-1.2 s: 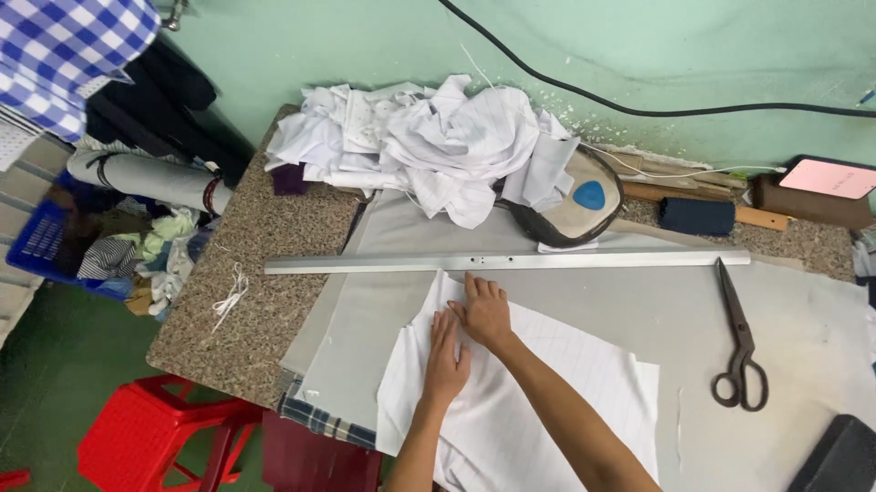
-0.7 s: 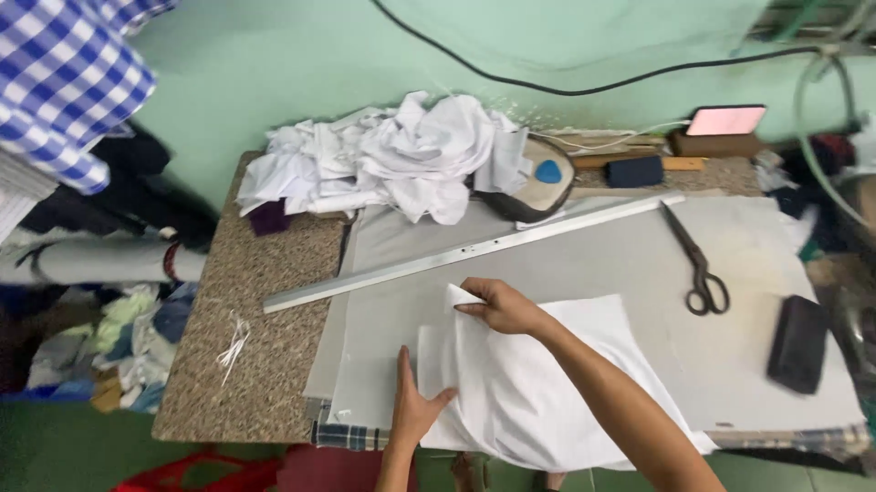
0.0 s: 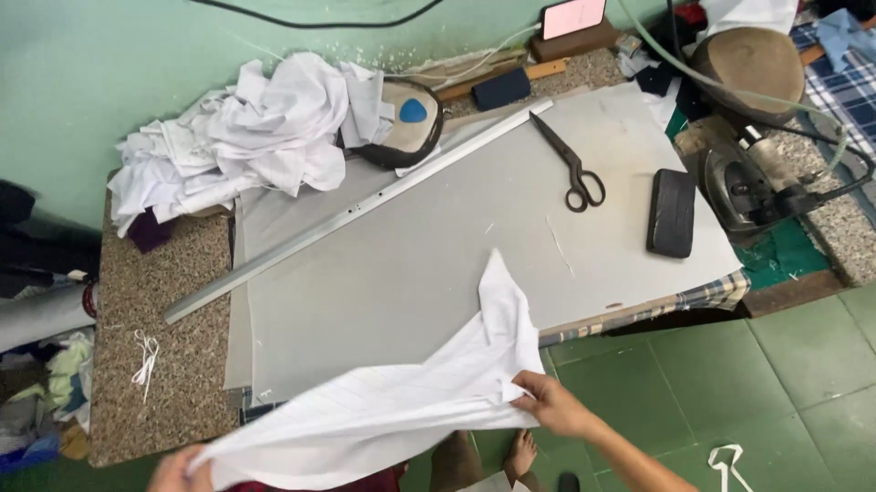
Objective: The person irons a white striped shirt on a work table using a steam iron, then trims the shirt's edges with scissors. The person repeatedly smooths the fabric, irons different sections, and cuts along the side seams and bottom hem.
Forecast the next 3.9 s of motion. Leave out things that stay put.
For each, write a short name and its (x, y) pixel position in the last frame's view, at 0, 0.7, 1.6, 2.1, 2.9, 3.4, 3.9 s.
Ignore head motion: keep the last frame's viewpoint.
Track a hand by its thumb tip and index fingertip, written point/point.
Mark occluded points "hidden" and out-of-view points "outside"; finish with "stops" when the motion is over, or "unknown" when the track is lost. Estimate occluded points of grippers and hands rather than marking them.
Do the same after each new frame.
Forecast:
white striped shirt piece: (404, 403) (440, 301) (424, 310) (414, 309) stops
large dark tailor's scissors: (572, 167) (572, 167) (572, 167) (572, 167) (567, 159) (603, 199) (559, 174)
black rectangular block: (671, 213) (671, 213) (671, 213) (669, 197) (644, 148) stops
left hand: (214, 451)/(211, 438) (399, 251)/(386, 225) (365, 302)/(328, 286) (435, 296)/(397, 284) (577, 287)/(539, 280) (551, 258)/(509, 264) (613, 253)/(573, 244)
right hand: (512, 393)/(512, 386) (560, 311)/(592, 286) (508, 348)/(512, 313) (623, 223)/(646, 195) (590, 184)/(586, 158) (631, 210)/(611, 216) (599, 187)/(585, 171)

